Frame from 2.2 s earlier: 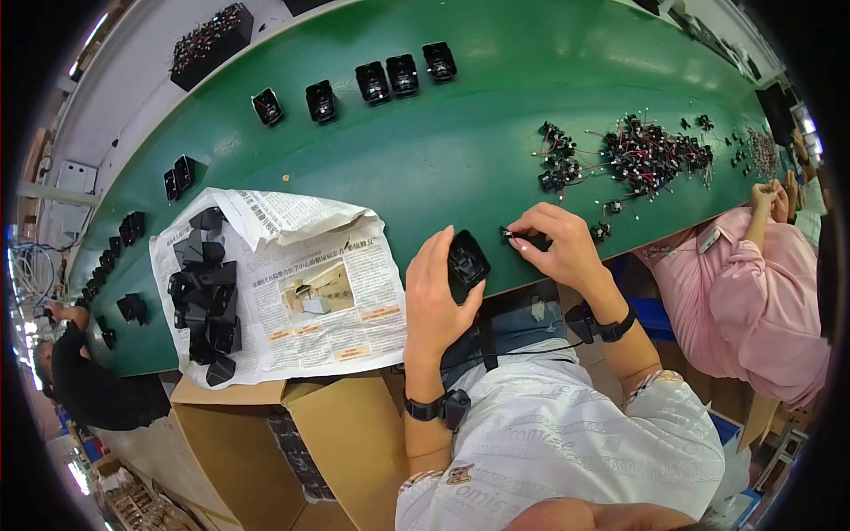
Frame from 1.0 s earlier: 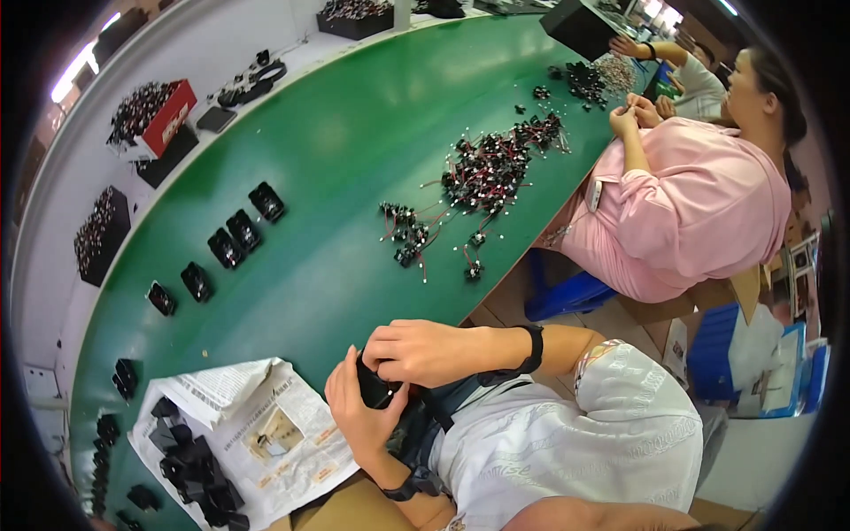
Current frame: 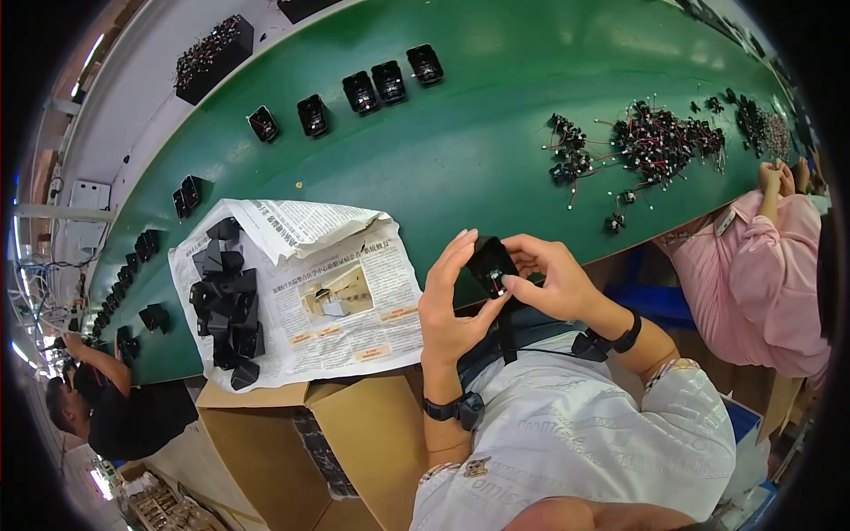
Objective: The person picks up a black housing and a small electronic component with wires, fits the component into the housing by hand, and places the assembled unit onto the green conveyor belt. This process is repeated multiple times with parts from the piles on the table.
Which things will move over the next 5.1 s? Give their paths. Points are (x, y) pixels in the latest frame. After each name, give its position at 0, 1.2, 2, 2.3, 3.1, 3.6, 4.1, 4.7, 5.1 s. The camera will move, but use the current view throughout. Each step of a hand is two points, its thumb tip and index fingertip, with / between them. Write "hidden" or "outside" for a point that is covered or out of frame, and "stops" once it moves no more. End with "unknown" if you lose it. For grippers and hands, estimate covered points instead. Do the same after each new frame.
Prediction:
black plastic housing: (493, 267) (492, 272) (494, 282) (496, 280) (455, 76) (429, 68) (414, 70) stops
black plastic housing: hidden hidden hidden hidden (242, 345) (241, 288) (433, 233) (476, 247) (484, 253)
small wired component: (495, 279) (507, 301) (503, 296) (492, 286) hidden hidden hidden hidden hidden
small wired component: hidden hidden hidden hidden hidden hidden (561, 176) (550, 201) (535, 213)
left hand: (505, 289)/(473, 244) (506, 296)/(475, 246) (510, 315)/(482, 251) (506, 314)/(479, 253) (297, 292)/(264, 286) (254, 272)/(233, 276) (443, 247)/(393, 223) (490, 269)/(464, 219) (504, 261)/(464, 221)
right hand: (509, 287)/(494, 254) (514, 287)/(504, 281) (513, 298)/(511, 293) (511, 295)/(504, 287) (461, 77)/(457, 61) (440, 65)/(455, 58) (580, 176)/(579, 152) (560, 204)/(549, 193) (536, 212)/(530, 211)

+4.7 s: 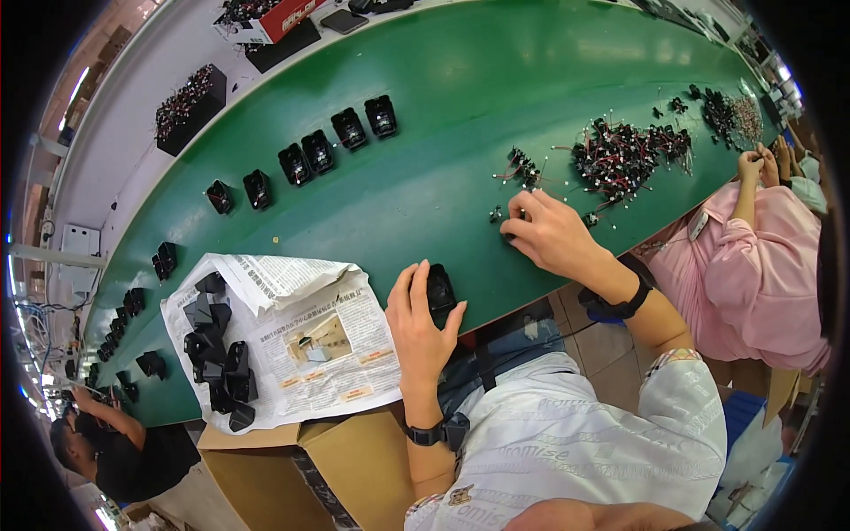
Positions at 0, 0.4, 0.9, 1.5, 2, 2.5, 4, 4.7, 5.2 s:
black plastic housing: (438, 291) (445, 296) (429, 288) (429, 288) (429, 288) (429, 288) (454, 312) (382, 178) (371, 118)
small wired component: (510, 235) (493, 251) (474, 292) (461, 305) (466, 319) (464, 300) (468, 318) hidden hidden
left hand: (458, 307)/(426, 264) (470, 298)/(426, 266) (475, 305)/(460, 292) (469, 318)/(461, 322) (467, 326)/(465, 334) (463, 329)/(431, 307) (477, 334)/(444, 283) (331, 323)/(306, 323) (263, 355)/(255, 356)
right hand: (520, 236)/(508, 228) (493, 251)/(487, 250) (477, 286)/(472, 282) (479, 312)/(459, 287) (480, 322)/(465, 306) (476, 305)/(471, 297) (481, 318)/(479, 314) (426, 187)/(407, 169) (388, 131)/(381, 119)

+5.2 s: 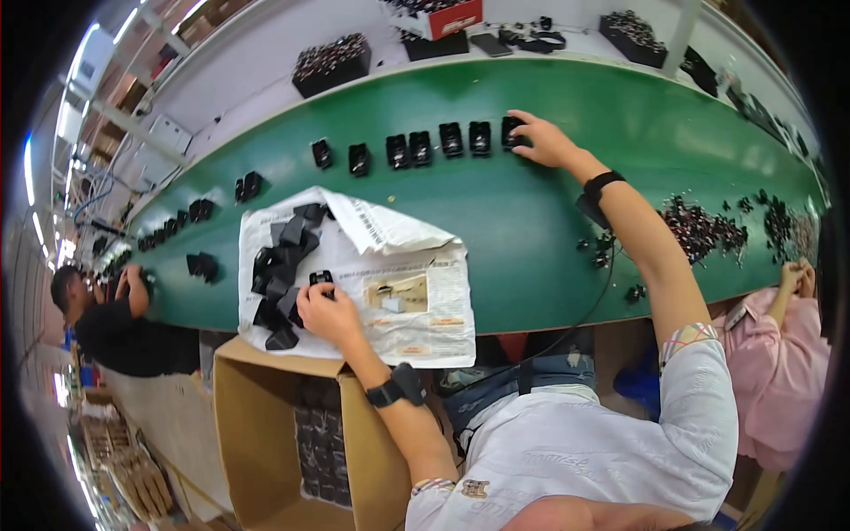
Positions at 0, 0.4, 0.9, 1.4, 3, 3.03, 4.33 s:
black plastic housing: (321, 285) (437, 280) (498, 288) (500, 290) (501, 281) (500, 281) (522, 320)
small wired component: hidden hidden (605, 260) (580, 229) (559, 297) (557, 298) (526, 336)
left hand: (336, 289)/(329, 285) (446, 289)/(416, 270) (517, 308)/(493, 258) (518, 306)/(497, 263) (509, 298)/(486, 255) (507, 298)/(487, 257) (507, 342)/(523, 294)
right hand: (521, 149)/(518, 137) (528, 150)/(527, 137) (613, 251)/(609, 238) (579, 214)/(584, 205) (563, 299)/(566, 294) (561, 300)/(564, 296) (537, 337)/(540, 331)

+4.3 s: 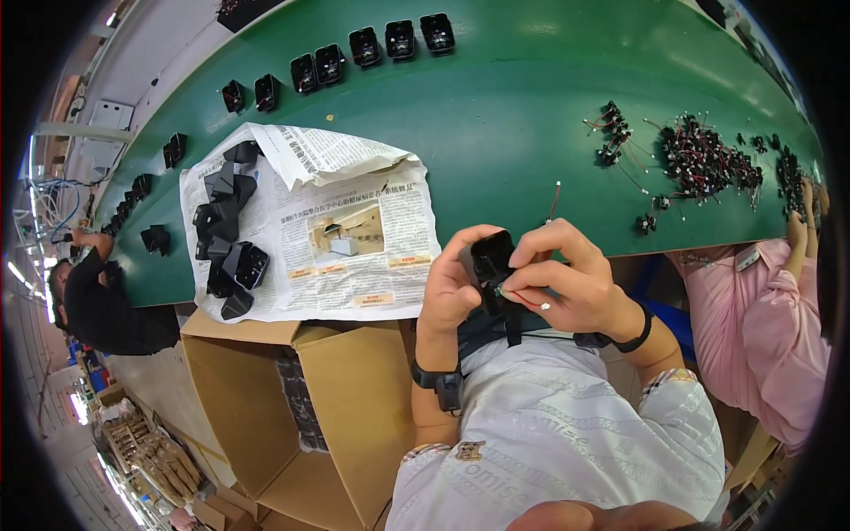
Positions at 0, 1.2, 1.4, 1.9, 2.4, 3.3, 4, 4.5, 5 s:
black plastic housing: (490, 268) (499, 250) (505, 242) (501, 231) (508, 14) (418, 33) stops
black plastic housing: (247, 264) (247, 264) (247, 264) (247, 264) (247, 264) (250, 261) hidden hidden (465, 183)
small wired component: (497, 288) (499, 270) (506, 265) hidden hidden hidden hidden hidden hidden
small wired component: hidden hidden hidden hidden (545, 227) (545, 227) (558, 183) (550, 194) (573, 171)
left hand: (472, 299)/(492, 225) (475, 279)/(489, 214) (490, 265)/(494, 212) (476, 238)/(486, 202) (277, 275)/(276, 255) (262, 278)/(234, 241) (268, 231)/(264, 219) (274, 243)/(268, 227) (458, 214)/(477, 157)
right hand: (511, 287)/(515, 283) (513, 272)/(518, 263) (517, 272)/(519, 261) (509, 286)/(516, 255) (508, 44)/(516, 28) (556, 248)/(559, 211) (555, 195)/(558, 184) (544, 204)/(548, 195) (513, 190)/(512, 178)

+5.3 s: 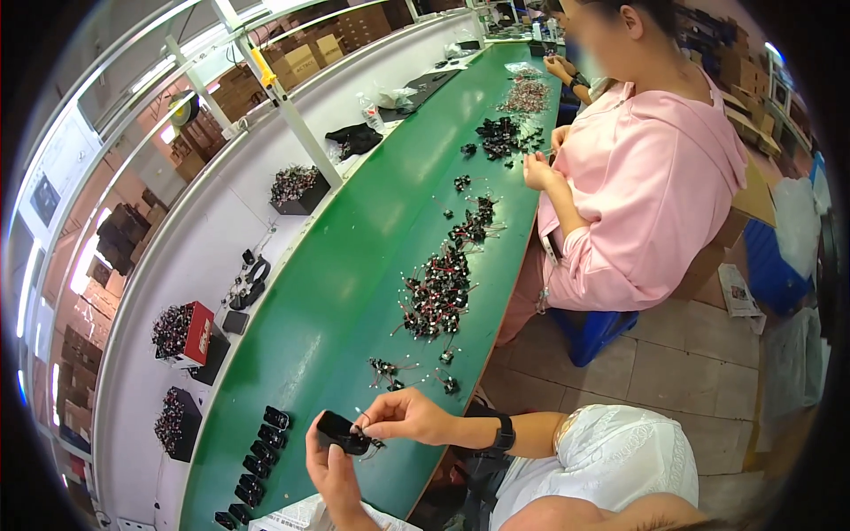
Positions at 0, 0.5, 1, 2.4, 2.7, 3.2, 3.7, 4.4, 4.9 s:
black plastic housing: (341, 433) (400, 460) (392, 482) (300, 399) (292, 391) (282, 412) stops
black plastic housing: hidden outside outside outside outside outside (408, 491) (407, 504) (423, 508)
small wired component: (359, 431) (405, 465) (390, 490) hidden hidden hidden hidden hidden hidden
small wired component: hidden hidden (374, 451) (374, 451) (374, 451) (372, 456) (381, 480) (401, 504) (395, 518)
left hand: (337, 446)/(322, 416) (382, 474)/(374, 444) (380, 497)/(367, 467) outside outside outside (430, 493)/(386, 479) (427, 511)/(394, 495) (424, 527)/(420, 494)
right hand: (370, 435)/(364, 429) (415, 457)/(408, 455) (406, 486)/(400, 485) (322, 413)/(301, 405) (306, 405)/(288, 393) (391, 449)/(378, 440) (405, 467)/(401, 463) (424, 490)/(419, 487) (422, 507)/(414, 501)

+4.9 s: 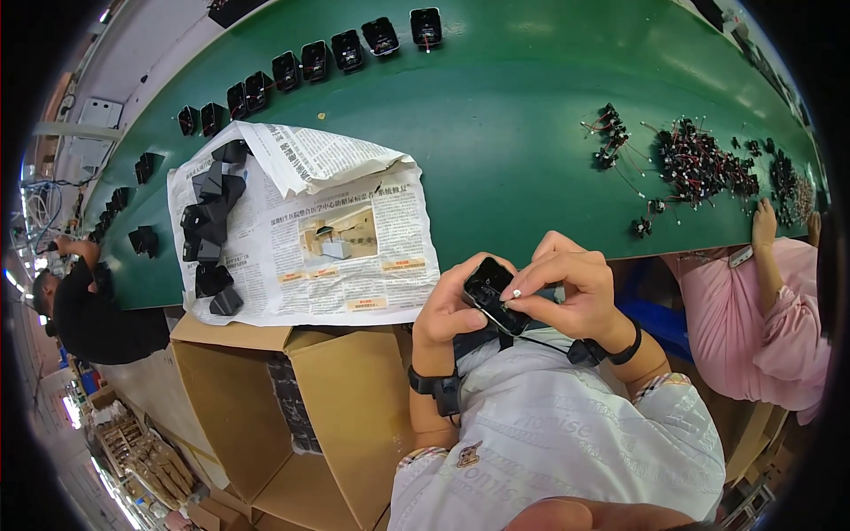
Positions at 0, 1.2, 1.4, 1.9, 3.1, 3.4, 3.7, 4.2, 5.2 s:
black plastic housing: (498, 296) (489, 288) (489, 286) (471, 20) (441, 18) stops
small wired component: (505, 303) (495, 297) (489, 310) hidden hidden hidden hidden hidden hidden
bunch of black housings: (209, 226) (209, 226) (209, 226) (209, 226) (215, 231) (236, 219) (279, 223) (295, 223) (295, 223)
black plastic housing: hidden hidden hidden hidden hidden (185, 242) (185, 242) (211, 226) (543, 181)
black plastic housing: hidden hidden hidden hidden (174, 190) (174, 190) (174, 190) (268, 163) (382, 137)
left hand: (482, 325)/(507, 275) (461, 301)/(498, 253) (459, 277)/(480, 228) (205, 287)/(162, 277) (241, 252)/(187, 245) (250, 241)/(205, 229) (264, 252)/(238, 222) (225, 235)/(212, 215) (550, 177)/(516, 158)
right hand: (513, 303)/(526, 294) (518, 314)/(527, 278) (509, 321)/(510, 284) (473, 40)/(482, 19) (206, 237)/(201, 196) (228, 226)/(219, 193) (279, 226)/(270, 195) (285, 170)/(281, 152) (599, 167)/(605, 135)

